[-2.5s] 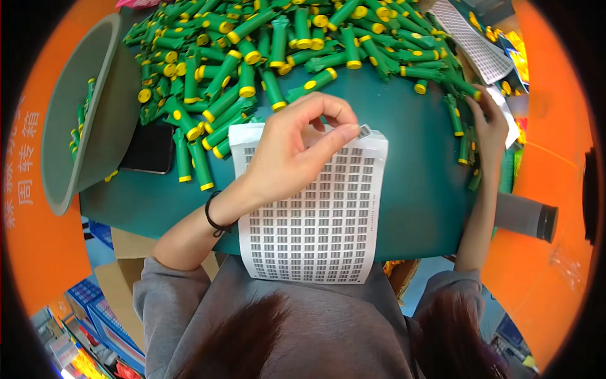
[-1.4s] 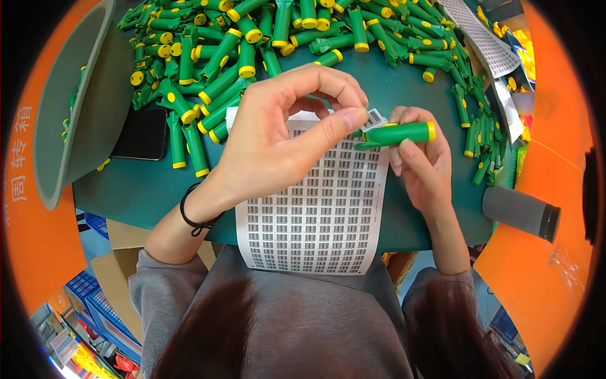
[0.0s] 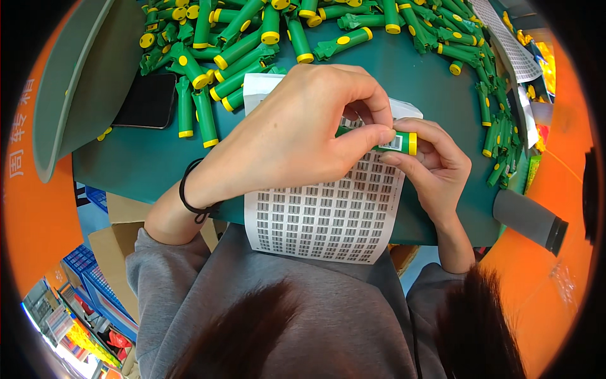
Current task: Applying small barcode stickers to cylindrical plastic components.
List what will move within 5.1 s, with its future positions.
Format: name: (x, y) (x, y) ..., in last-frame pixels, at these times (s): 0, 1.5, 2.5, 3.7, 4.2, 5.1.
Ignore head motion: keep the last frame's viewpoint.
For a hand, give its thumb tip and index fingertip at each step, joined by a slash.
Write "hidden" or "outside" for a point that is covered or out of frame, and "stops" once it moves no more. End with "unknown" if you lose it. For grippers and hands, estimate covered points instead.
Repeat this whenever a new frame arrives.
barcode sticker sheet: (324, 188) (349, 167) (357, 188) (348, 179) (341, 185) (341, 185)
green tube with yellow cap: (459, 54) (459, 54) (459, 54) (459, 54) (458, 54) (381, 139)
small barcode sticker: hidden hidden hidden hidden (405, 99) (397, 144)
left hand: (377, 138)/(377, 128) (285, 114)/(268, 61) (290, 143)/(292, 114) (394, 116)/(402, 107) (394, 100)/(390, 93) (375, 139)/(374, 133)
right hand: (387, 160)/(395, 123) (431, 140)/(432, 117) (434, 157)/(441, 131) (419, 122)/(405, 122) (449, 60)/(452, 44) (401, 159)/(410, 125)

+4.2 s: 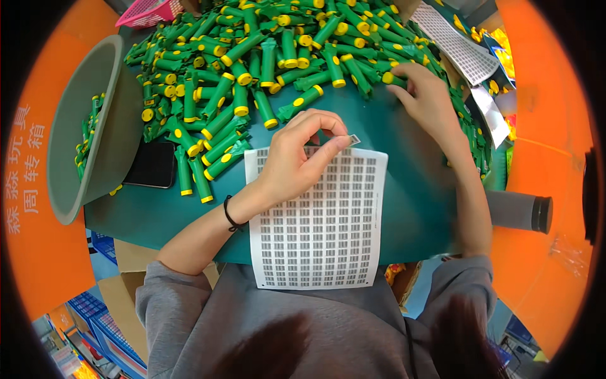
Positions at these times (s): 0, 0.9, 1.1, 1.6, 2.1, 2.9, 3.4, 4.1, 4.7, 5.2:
green tube with yellow cap: (401, 81) (334, 178) (334, 180) (342, 184) (357, 205) (361, 213) hidden hidden hidden hidden
green tube with yellow cap: hidden hidden hidden hidden hidden hidden hidden hidden (350, 125) (351, 162)
small barcode sticker: (352, 139) (345, 179) (344, 181) hidden hidden (372, 216) hidden hidden hidden hidden
small barcode sticker: hidden hidden hidden hidden hidden hidden hidden hidden (329, 104) (339, 136)
left hand: (344, 143)/(339, 138) (327, 179)/(326, 174) (329, 181)/(326, 175) (357, 181)/(353, 196) (366, 201)/(367, 209) (369, 207)/(381, 221) (77, 120)/(72, 108) (332, 169)/(340, 161) (331, 152)/(315, 105) (334, 161)/(332, 148)
right hand: (395, 90)/(395, 74) (357, 190)/(359, 160) (355, 194)/(359, 162) (375, 186)/(363, 156) (404, 146)/(322, 118) (443, 131)/(380, 105) (370, 165)/(370, 156) (365, 156)/(365, 158) (362, 139)/(345, 111) (362, 174)/(362, 142)

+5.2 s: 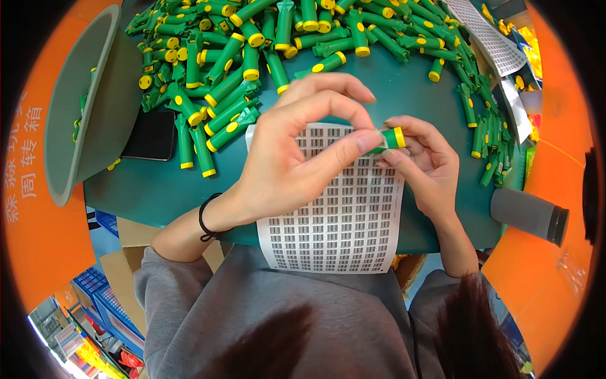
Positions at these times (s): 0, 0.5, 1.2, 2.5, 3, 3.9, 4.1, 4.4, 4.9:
green tube with yellow cap: (377, 141) (358, 147) (361, 150) hidden hidden hidden hidden hidden hidden
green tube with yellow cap: (419, 42) (419, 42) (419, 42) (419, 42) (419, 42) (401, 47) (399, 63) (384, 116) (363, 151)
small barcode sticker: (368, 110) (376, 150) hidden hidden hidden hidden hidden hidden hidden
left hand: (361, 138)/(360, 123) (367, 149)/(369, 141) (372, 144)/(369, 138) (333, 148)/(340, 135) (339, 144)/(347, 135) (345, 141)/(340, 132) (335, 141)/(339, 133) (340, 138)/(345, 128) (359, 149)/(359, 140)
right hand: (388, 156)/(390, 120) (381, 165)/(385, 128) (381, 168)/(385, 132) (380, 139)/(382, 139) (383, 138)/(384, 140) (379, 52)/(374, 30) (407, 86)/(410, 62) (401, 138)/(402, 113) (382, 163)/(382, 131)

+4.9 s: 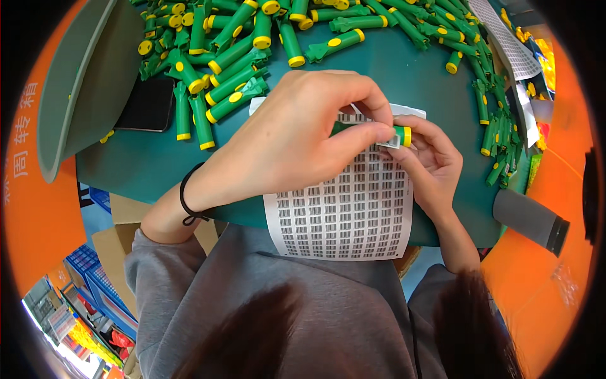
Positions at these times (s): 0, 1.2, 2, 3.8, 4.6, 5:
barcode sticker sheet: (339, 185) (339, 185) (338, 191) (359, 191) stops
green tube with yellow cap: (336, 45) (336, 45) (336, 45) (381, 87) (393, 130) (384, 135)
small barcode sticker: hidden hidden hidden (345, 20) (381, 65) (413, 140)
left hand: (373, 129)/(373, 119) (403, 129)/(388, 140) (334, 125)/(340, 111) (358, 89)/(336, 19) (377, 103)/(371, 67) (399, 144)/(397, 135)
right hand: (392, 147)/(395, 114) (389, 161)/(395, 123) (385, 116)/(383, 112) (409, 119)/(408, 82) (412, 156)/(423, 119) (406, 156)/(415, 119)

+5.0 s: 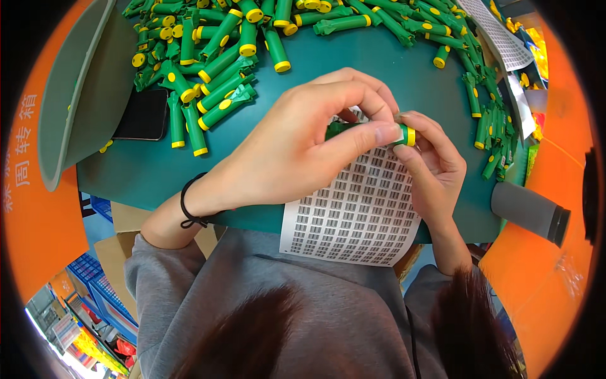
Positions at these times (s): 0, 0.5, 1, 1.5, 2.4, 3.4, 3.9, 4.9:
barcode sticker sheet: (352, 194) (352, 194) (352, 194) (352, 194) (352, 194) (345, 184) (347, 175) (342, 180)
green tube with yellow cap: (371, 134) (376, 133) (367, 135) (365, 138) (360, 142) hidden hidden hidden
green tube with yellow cap: (442, 55) (442, 55) (442, 55) (442, 55) (442, 55) (442, 55) (443, 56) (363, 123)
small barcode sticker: (398, 135) (383, 102) (388, 141) (383, 142) (376, 142) hidden hidden hidden
left hand: (383, 141)/(381, 132) (356, 109)/(361, 89) (373, 137)/(373, 126) (366, 139)/(367, 129) (379, 122)/(367, 154) (339, 117)/(340, 100) (331, 101)/(330, 91) (365, 125)/(364, 115)

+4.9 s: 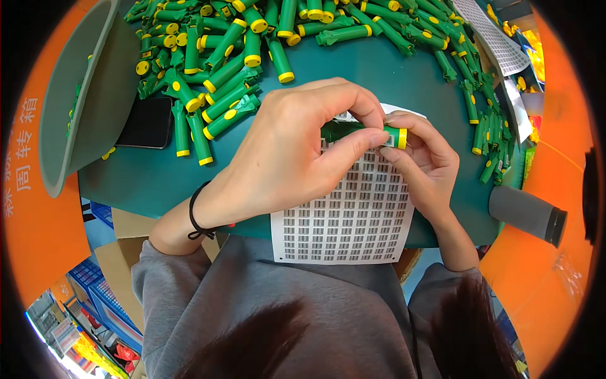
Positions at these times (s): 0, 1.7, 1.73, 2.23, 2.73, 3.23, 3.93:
green tube with yellow cap: (344, 34) (344, 34) (344, 34) (344, 34) (344, 34) (357, 127) (359, 141)
small barcode sticker: hidden hidden hidden hidden hidden (372, 128) (371, 142)
left hand: (367, 137)/(366, 126) (314, 121)/(319, 113) (316, 119)/(320, 112) (315, 117)/(317, 108) (317, 106)/(313, 97) (356, 124)/(351, 111) (359, 137)/(353, 126)
right hand: (384, 153)/(388, 116) (373, 118)/(373, 113) (374, 118)/(374, 113) (374, 116)/(375, 112) (369, 41)/(369, 21) (384, 138)/(387, 96) (379, 158)/(381, 119)

